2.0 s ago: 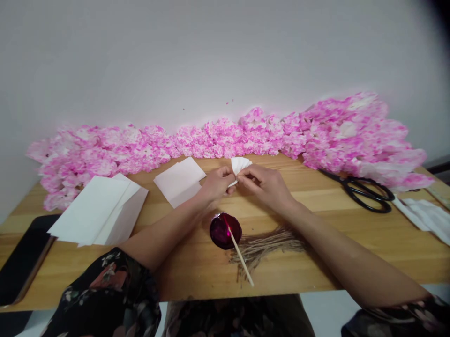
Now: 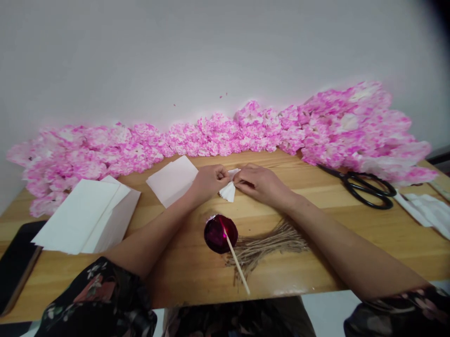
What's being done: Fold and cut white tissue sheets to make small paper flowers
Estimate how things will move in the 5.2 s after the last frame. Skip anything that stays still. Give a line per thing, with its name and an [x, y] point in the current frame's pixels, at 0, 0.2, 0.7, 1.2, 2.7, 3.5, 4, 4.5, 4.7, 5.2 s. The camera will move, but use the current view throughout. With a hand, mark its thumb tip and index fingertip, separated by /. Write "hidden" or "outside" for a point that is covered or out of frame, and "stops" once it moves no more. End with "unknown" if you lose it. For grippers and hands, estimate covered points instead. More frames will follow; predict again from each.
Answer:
white pleated tissue: [229, 186] [230, 186] [235, 186] [239, 190] [241, 187] [241, 189] [240, 194] [237, 193] [237, 189] [239, 186]
short piece of brown twine: [232, 180] [232, 179] [236, 178] [238, 179] [239, 181] [238, 180] hidden hidden hidden [240, 173]
left hand: [229, 180]/[228, 182] [231, 180]/[228, 181] [235, 178]/[232, 178] [235, 184]/[236, 184] [240, 181]/[239, 183] [239, 181]/[236, 182] [243, 181]/[236, 181] [244, 179]/[239, 175] [240, 173]/[235, 167] [241, 182]/[237, 175]
right hand: [237, 184]/[236, 187] [238, 183]/[237, 188] [242, 182]/[243, 188] [245, 182]/[242, 185] [252, 174]/[239, 166] [238, 182]/[237, 179] [235, 184]/[230, 176] [236, 182]/[240, 186] [236, 181]/[239, 185] [239, 177]/[237, 181]

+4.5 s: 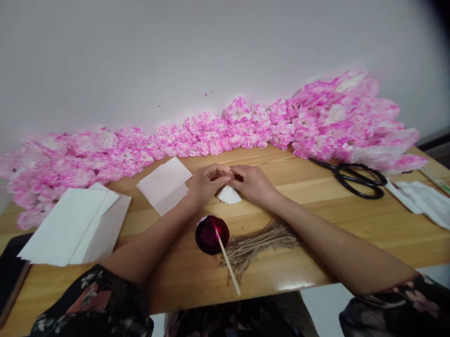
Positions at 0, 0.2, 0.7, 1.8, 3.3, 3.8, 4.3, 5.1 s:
white pleated tissue: [229, 192] [228, 188] [229, 184] [230, 189] [230, 184] stops
left hand: [233, 177]/[229, 174] [229, 172]/[225, 166] [231, 180]/[227, 173] [232, 180]/[230, 183] stops
right hand: [227, 180]/[231, 184] [227, 180]/[230, 184] [229, 176]/[228, 179] [232, 176]/[230, 180] [234, 173]/[230, 175] [233, 174]/[227, 166] stops

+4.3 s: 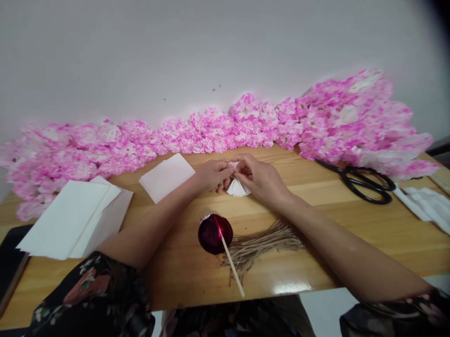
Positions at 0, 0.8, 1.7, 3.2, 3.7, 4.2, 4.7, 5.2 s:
white pleated tissue: [237, 183] [236, 182] [237, 182] [238, 182] [236, 172] [237, 171] [237, 167] [237, 163]
short piece of brown twine: [234, 173] [235, 172] [233, 167] [236, 173] [236, 172] [236, 171] [237, 167] [239, 165]
left hand: [235, 170]/[230, 182] [235, 171]/[231, 182] [237, 174]/[234, 178] [232, 176]/[232, 177] [231, 174]/[230, 174] [233, 173]/[231, 174] [231, 169]/[228, 174] [237, 165]/[230, 168]
right hand: [237, 174]/[232, 163] [239, 174]/[231, 165] [241, 176]/[232, 161] [240, 176]/[233, 162] [241, 173]/[234, 176] [241, 171]/[237, 173] [246, 169]/[244, 170] [246, 163]/[243, 164]

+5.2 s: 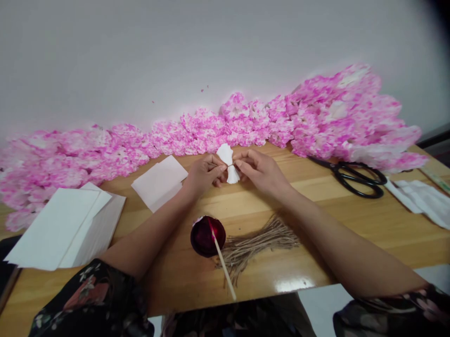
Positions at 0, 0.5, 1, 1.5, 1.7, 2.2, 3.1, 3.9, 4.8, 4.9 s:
white pleated tissue: [229, 164] [234, 168] [233, 170] [235, 172] [235, 172] [236, 171] [231, 174] [230, 164] stops
short piece of brown twine: [231, 166] [235, 170] [232, 173] [233, 175] [233, 175] [233, 173] [229, 172] [235, 170] stops
left hand: [229, 165]/[222, 168] [235, 170]/[228, 172] [237, 174]/[231, 174] [233, 172]/[226, 180] [229, 168]/[224, 176] [230, 168]/[225, 178] [227, 176]/[224, 183] [233, 177]/[228, 181] [229, 173]/[224, 177] [229, 172]/[223, 178]
right hand: [237, 163]/[235, 164] [238, 159]/[229, 170] [233, 174]/[226, 171] [233, 174]/[234, 176] [231, 174]/[235, 176] [231, 174]/[233, 173] [234, 172]/[231, 174] [237, 167]/[241, 172] stops

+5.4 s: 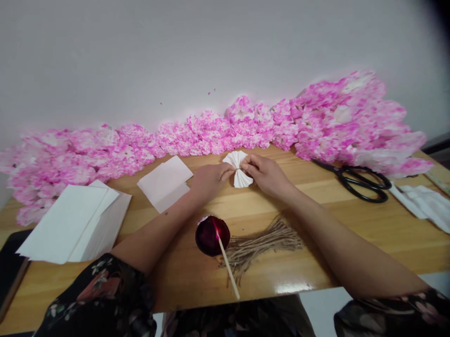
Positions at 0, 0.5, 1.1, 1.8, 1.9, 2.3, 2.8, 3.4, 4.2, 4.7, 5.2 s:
white pleated tissue: [238, 169] [239, 172] [238, 171] [236, 175] [232, 175] [230, 177] [231, 180] [230, 185] [229, 181] stops
left hand: [232, 172]/[231, 175] [233, 174]/[231, 179] [232, 174]/[227, 180] [235, 165]/[233, 172] [235, 168]/[234, 171] [233, 173]/[235, 173] [231, 175]/[233, 177] [232, 176]/[233, 179] [227, 174]/[230, 177] [226, 173]/[230, 174] [226, 174]/[231, 163]
right hand: [243, 166]/[245, 172] [239, 168]/[241, 173] [241, 167]/[243, 172] [239, 171]/[238, 175] [239, 172]/[239, 176] [238, 174]/[238, 177] [237, 175]/[238, 177] [235, 169]/[232, 169] [235, 175]/[236, 176] stops

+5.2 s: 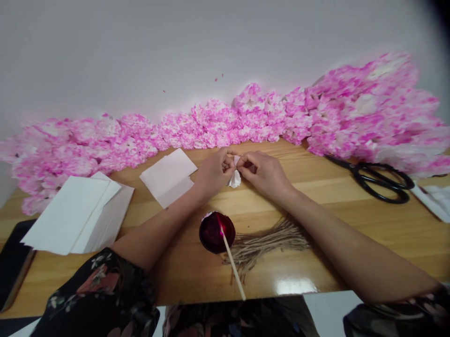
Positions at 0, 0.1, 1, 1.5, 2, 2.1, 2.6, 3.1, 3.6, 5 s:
short piece of brown twine: [236, 167] [235, 167] [238, 166] [237, 161] stops
left hand: [232, 169]/[237, 157] [232, 169]/[237, 157] [233, 167]/[236, 169] [234, 162]/[237, 162] [237, 159]/[234, 153] [238, 159]/[234, 153] [236, 160]/[236, 164] [235, 160]/[235, 164] [236, 162]/[237, 168] [238, 162]/[234, 159]
right hand: [240, 168]/[240, 170] [240, 168]/[240, 169] [243, 169]/[243, 171] [241, 163]/[240, 163] stops

